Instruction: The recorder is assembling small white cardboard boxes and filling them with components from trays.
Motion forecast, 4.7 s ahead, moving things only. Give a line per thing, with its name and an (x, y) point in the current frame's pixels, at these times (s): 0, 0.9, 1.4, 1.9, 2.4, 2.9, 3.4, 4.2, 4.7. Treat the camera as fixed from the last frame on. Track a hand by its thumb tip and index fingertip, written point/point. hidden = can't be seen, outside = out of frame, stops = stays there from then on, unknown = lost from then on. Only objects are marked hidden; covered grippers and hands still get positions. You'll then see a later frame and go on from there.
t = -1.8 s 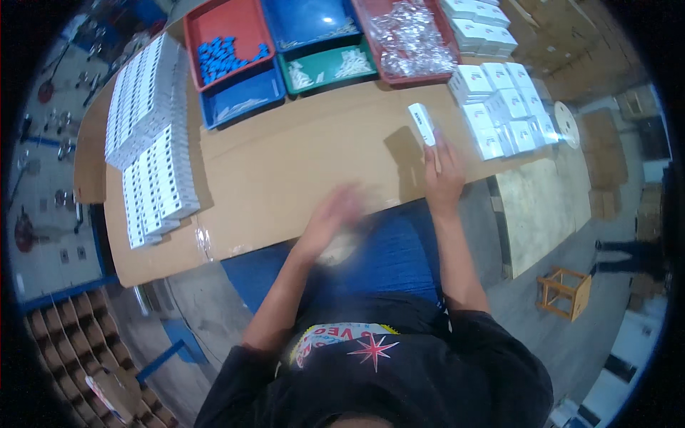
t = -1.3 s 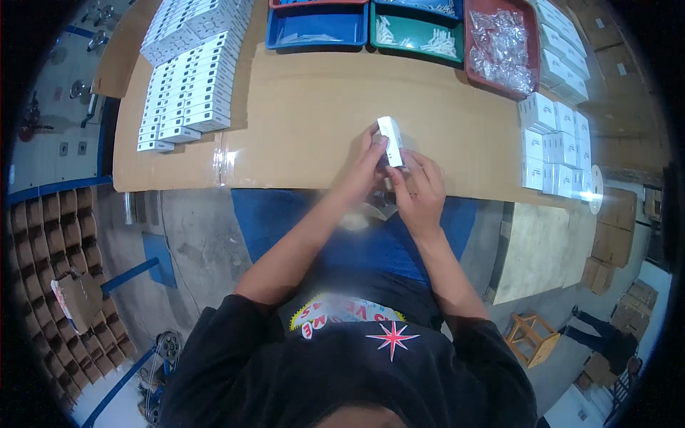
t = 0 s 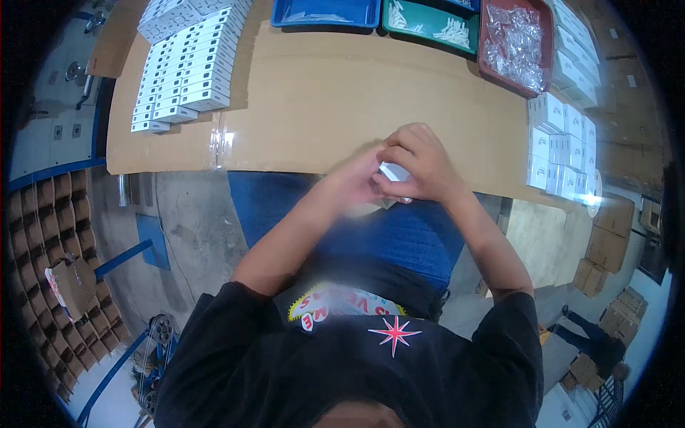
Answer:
white square switch base: (393, 175) (393, 180) (388, 181) (385, 184) (380, 143) (374, 119) stops
white square cover plate: (396, 171) (392, 174) (390, 179) (389, 183) (409, 160) (421, 126) (426, 133) stops
left hand: (395, 143)/(412, 156) (391, 147)/(409, 161) (397, 152)/(411, 163) (396, 155)/(408, 161) (371, 117)/(394, 124) (371, 131)/(351, 96) (367, 150)/(348, 94) (351, 145)/(345, 112) (352, 143)/(342, 109)
right hand: (382, 177)/(388, 158) (381, 180)/(388, 162) (380, 181)/(384, 165) (379, 183)/(383, 169) (396, 158)/(417, 155) (408, 128)/(422, 127) (422, 131)/(430, 127) (510, 45)/(515, 44) (519, 47)/(520, 48)

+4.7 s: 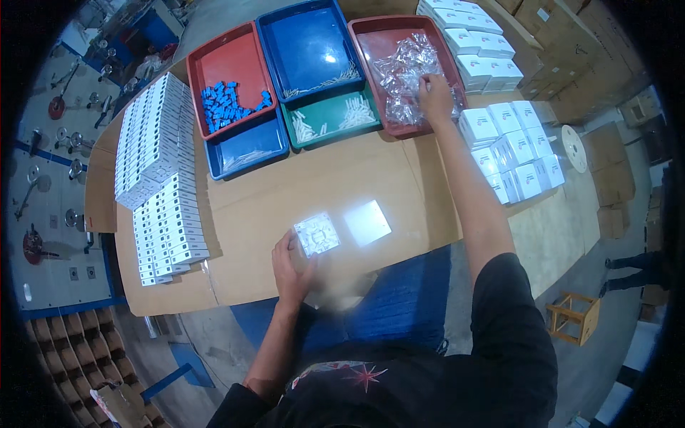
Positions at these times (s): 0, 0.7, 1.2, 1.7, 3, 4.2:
small clear plastic bag: (422, 86) (379, 192) (338, 252) (333, 261) (329, 254) (304, 246)
left hand: (313, 256)/(292, 232) (308, 252)/(294, 234) (336, 249)/(336, 248) (328, 257)/(325, 257) (327, 259)/(322, 244) (309, 250)/(303, 240)
right hand: (420, 81)/(423, 81) (393, 182)/(389, 182) (339, 244)/(337, 240) (337, 260)/(331, 254) (340, 251)/(336, 247) (336, 123)/(333, 120)

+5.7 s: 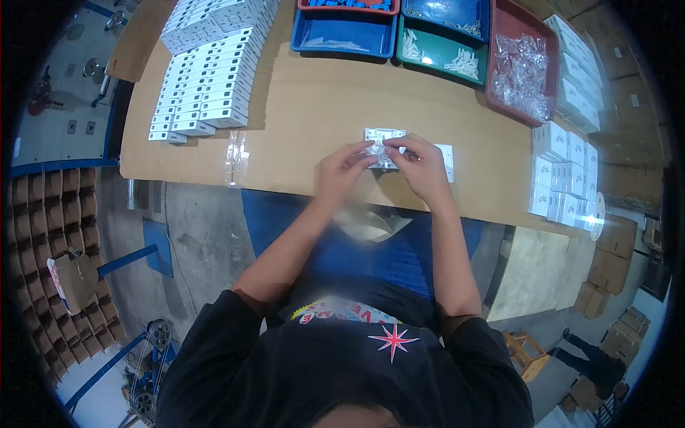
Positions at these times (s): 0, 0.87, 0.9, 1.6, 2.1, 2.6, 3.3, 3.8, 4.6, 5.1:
small clear plastic bag: (376, 152) (372, 154) (372, 153) (360, 155) (362, 155) (370, 155) stops
white plastic wall plug: hidden hidden hidden hidden (419, 56) (413, 112) (379, 150) hidden hidden hidden
left hand: (372, 161)/(371, 145) (369, 155)/(369, 142) (368, 154)/(368, 142) (360, 161)/(360, 150) (361, 162)/(360, 150) (365, 158)/(363, 148) (373, 160)/(372, 146) (367, 151)/(375, 145) (362, 146)/(366, 144) (357, 148)/(361, 151)
right hand: (388, 153)/(388, 145) (385, 151)/(386, 147) (390, 147)/(390, 144) (427, 62)/(429, 62) (424, 59)/(429, 59) (420, 112)/(419, 109) (385, 153)/(386, 145) (376, 158)/(381, 153) (387, 154)/(389, 151) (393, 148)/(393, 145)

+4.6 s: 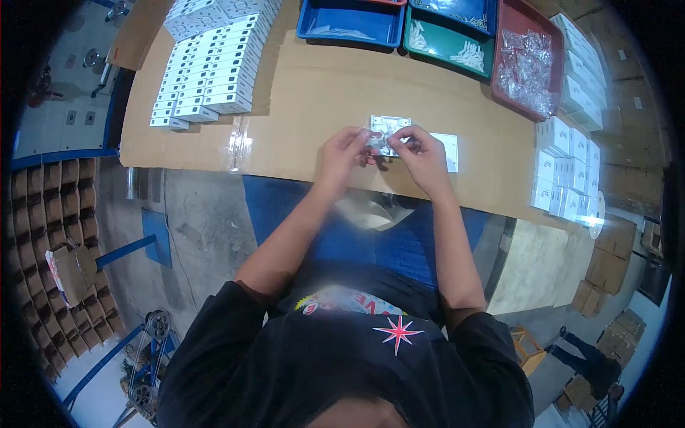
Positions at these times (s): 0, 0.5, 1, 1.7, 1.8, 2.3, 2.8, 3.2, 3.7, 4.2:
small clear plastic bag: (378, 142) (376, 145) (356, 143) (357, 143) (357, 143) (357, 141) (365, 143) (376, 139) (377, 143) (376, 146)
small metal screw: hidden hidden hidden (421, 9) (421, 9) (439, 7) (414, 117) (385, 136) (380, 135) hidden
left hand: (365, 134)/(370, 132) (360, 137)/(364, 140) (351, 139)/(356, 141) (352, 142)/(356, 143) (352, 142)/(356, 142) (353, 140)/(357, 142) (358, 135)/(363, 137) (366, 137)/(368, 134) (368, 136)/(374, 136) (368, 135)/(375, 134)
right hand: (391, 143)/(393, 140) (397, 137)/(396, 134) (448, 25)/(447, 23) (429, 11)/(427, 9) (429, 10)/(426, 9) (438, 12)/(441, 9) (417, 116)/(416, 113) (392, 141)/(389, 137) (386, 138)/(384, 133) (380, 138)/(379, 134)

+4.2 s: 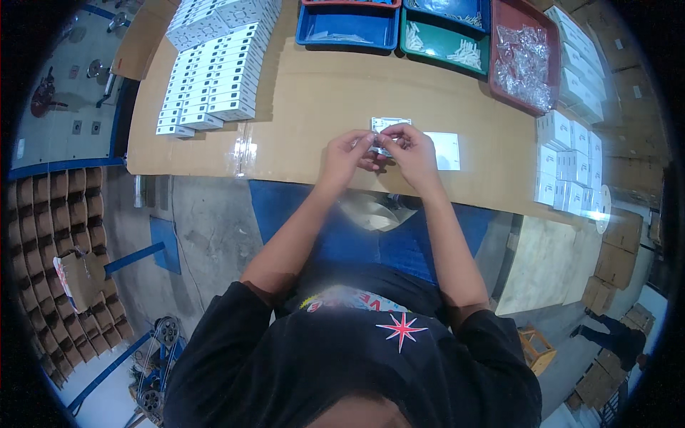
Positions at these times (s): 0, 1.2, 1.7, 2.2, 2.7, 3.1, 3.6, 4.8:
small clear plastic bag: (378, 147) (376, 144) (363, 144) (361, 145) (364, 143) (368, 145) stops
small metal screw: hidden hidden hidden hidden (416, 8) (418, 70) (386, 136) (375, 139)
left hand: (369, 136)/(376, 135) (369, 138)/(372, 135) (359, 144)/(360, 146) (361, 147)/(362, 147) (361, 145)/(363, 145) (361, 143)/(362, 144) (369, 140)/(368, 135) (361, 132)/(372, 134)
right hand: (381, 138)/(380, 134) (381, 139)/(385, 138) (429, 20)/(430, 19) (415, 9)/(419, 8) (417, 8)/(423, 10) (419, 71)/(420, 67) (391, 140)/(391, 137) (376, 144)/(379, 137)

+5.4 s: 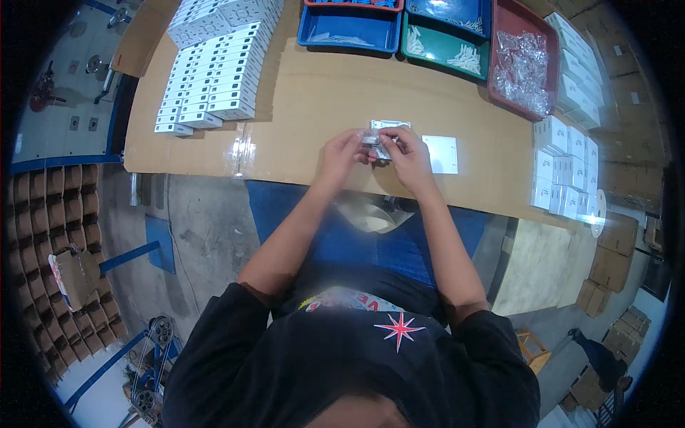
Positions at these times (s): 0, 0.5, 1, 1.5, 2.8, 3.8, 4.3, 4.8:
small translucent plastic strip: hidden hidden hidden (365, 39) (396, 135) (384, 138) (377, 139) hidden
right hand: (382, 139)/(380, 136) (385, 139)/(389, 136) (390, 100)/(392, 98) (367, 38)/(366, 37) (403, 142)/(403, 137) (391, 138)/(393, 133) (382, 144)/(383, 137) (387, 144)/(385, 138)

